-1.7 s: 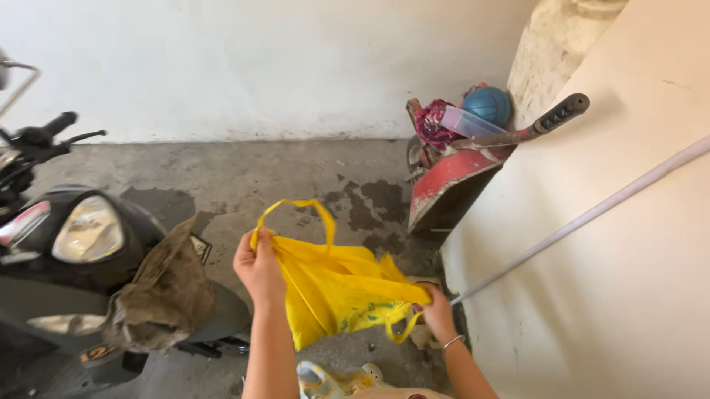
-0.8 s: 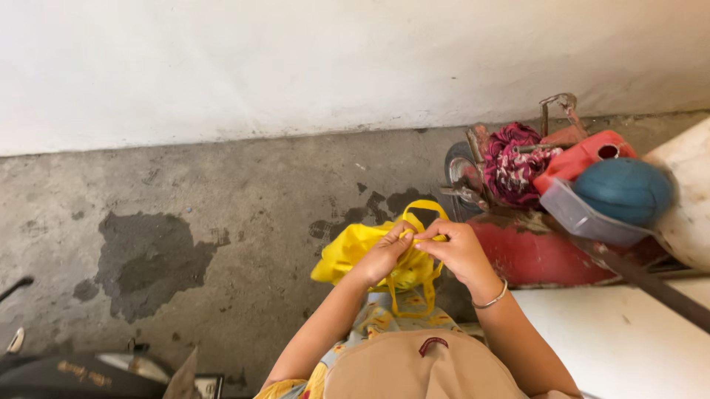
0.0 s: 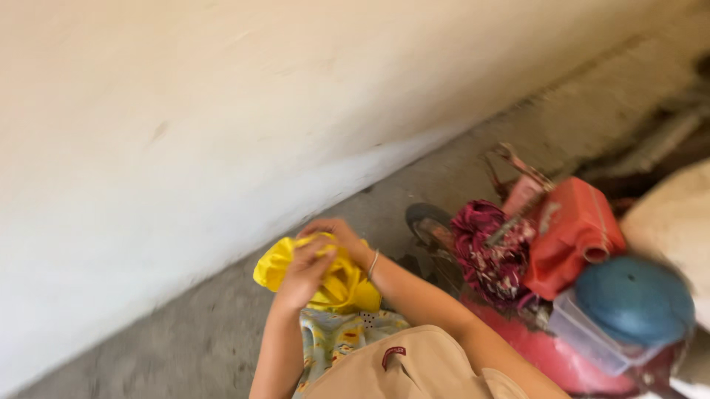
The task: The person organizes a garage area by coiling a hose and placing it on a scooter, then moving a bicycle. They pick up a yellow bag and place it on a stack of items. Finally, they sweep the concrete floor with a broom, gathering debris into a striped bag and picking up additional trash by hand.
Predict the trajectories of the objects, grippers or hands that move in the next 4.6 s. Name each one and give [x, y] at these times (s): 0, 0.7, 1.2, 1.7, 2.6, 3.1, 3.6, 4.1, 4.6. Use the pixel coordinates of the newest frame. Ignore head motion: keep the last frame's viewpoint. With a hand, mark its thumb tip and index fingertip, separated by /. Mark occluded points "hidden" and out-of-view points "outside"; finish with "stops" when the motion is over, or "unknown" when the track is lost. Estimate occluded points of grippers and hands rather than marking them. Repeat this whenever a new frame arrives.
yellow fabric bag: [316, 275] [351, 188] [474, 209] outside outside outside outside outside hidden
left hand: [333, 252]/[337, 247] [357, 237]/[350, 180] [466, 208]/[470, 192] [681, 248]/[702, 254] [591, 314]/[649, 307] [591, 310]/[648, 265] [506, 368]/[572, 374] outside outside
right hand: [306, 235]/[304, 229] [355, 173]/[357, 164] [467, 229]/[512, 200] outside outside outside outside outside outside

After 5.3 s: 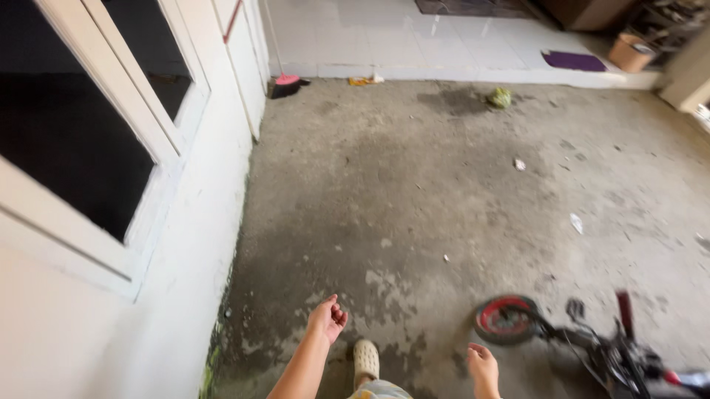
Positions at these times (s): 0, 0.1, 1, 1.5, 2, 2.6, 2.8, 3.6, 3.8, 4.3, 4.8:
broom with pink head: [285, 80] [285, 80] [285, 80] [285, 80] [285, 80] [283, 78] [289, 79] [288, 76] [276, 68] stops
left hand: [335, 296]/[337, 294] [322, 254]/[324, 255] [284, 106]/[286, 106] [280, 67]/[283, 67] [261, 25]/[262, 26] outside outside [317, 7]/[317, 8] outside [305, 10]/[303, 11] [308, 11]/[306, 11]
right hand: [467, 338]/[467, 333] [444, 276]/[441, 273] [370, 122]/[368, 125] [346, 47]/[344, 49] [329, 21]/[328, 23] outside outside outside outside outside outside

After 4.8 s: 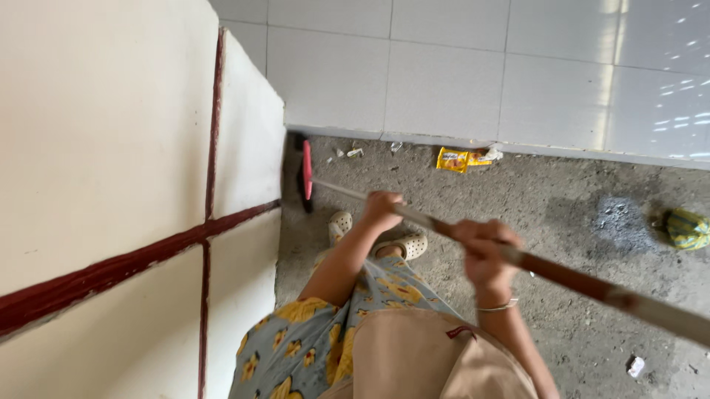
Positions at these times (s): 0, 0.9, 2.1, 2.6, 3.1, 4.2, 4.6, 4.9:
broom with pink head: [307, 173] [373, 175] [383, 167] [434, 197] [427, 213] [389, 162] [515, 214] [472, 155]
yellow snack wrapper: [457, 160] [457, 160] [457, 160] [659, 260] [592, 264] stops
left hand: [407, 201]/[402, 204] [490, 268]/[481, 270] [462, 260]/[458, 257] [540, 328]/[532, 324] [517, 330]/[507, 327] [488, 255]/[475, 251] [569, 322]/[561, 318] [528, 265]/[527, 264]
right hand: [482, 232]/[489, 250] [653, 357]/[643, 382] [548, 336]/[552, 343] outside outside [613, 348]/[607, 343] outside [665, 388]/[654, 396]

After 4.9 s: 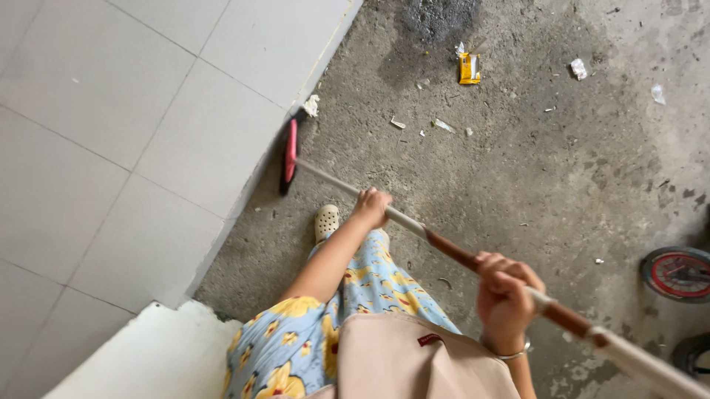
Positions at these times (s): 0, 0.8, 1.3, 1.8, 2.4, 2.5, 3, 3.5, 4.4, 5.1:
broom with pink head: [291, 155] [330, 115] [272, 221] [377, 64] [311, 191] [341, 141] [453, 63] [454, 9] outside [402, 58]
yellow snack wrapper: [469, 69] [469, 69] [469, 69] [469, 69] [469, 69] [469, 69] [469, 69] [469, 69] outside [599, 92]
crumpled white tissue: [311, 105] [382, 45] [391, 34] [401, 41] [409, 45] [409, 45] [409, 45] [422, 22] outside [667, 78]
left hand: [392, 210]/[390, 211] [420, 197]/[419, 196] [365, 217]/[356, 218] [499, 121]/[494, 124] [413, 181]/[405, 190] [457, 160]/[456, 160] [574, 155]/[573, 157] [519, 115]/[513, 117] [599, 85]/[595, 87] [460, 83]/[460, 91]
right hand: [504, 274]/[504, 290] [590, 260]/[583, 278] [449, 174]/[458, 181] outside [516, 152]/[518, 157] [606, 128]/[590, 132] outside [670, 94]/[675, 111] outside [623, 5]/[625, 12]

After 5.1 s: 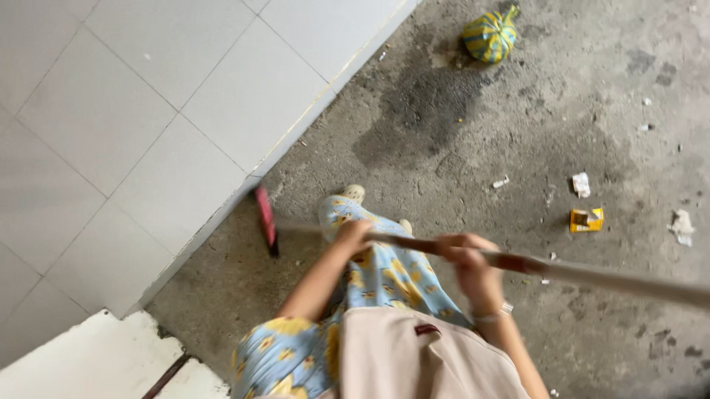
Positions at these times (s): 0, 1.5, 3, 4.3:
broom with pink head: [266, 219] [317, 96] outside outside
knotted yellow-green striped bag: [489, 38] [489, 38] outside outside
left hand: [370, 220]/[367, 228] [442, 148]/[441, 137] outside outside
right hand: [459, 252]/[458, 260] [602, 52]/[608, 87] outside outside

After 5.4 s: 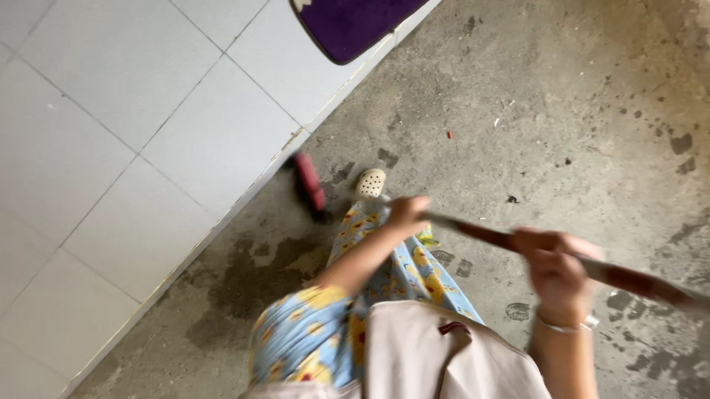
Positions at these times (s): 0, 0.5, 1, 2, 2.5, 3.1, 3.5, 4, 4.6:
broom with pink head: [309, 184] [366, 104] [511, 56] [554, 31] outside [421, 63] outside outside outside
left hand: [436, 208]/[421, 215] [478, 207]/[475, 203] [556, 199]/[556, 199] [545, 162]/[553, 147] outside [465, 100]/[453, 101] [647, 16]/[641, 15] outside outside
right hand: [557, 249]/[550, 277] [680, 258]/[673, 284] outside outside outside outside outside outside outside

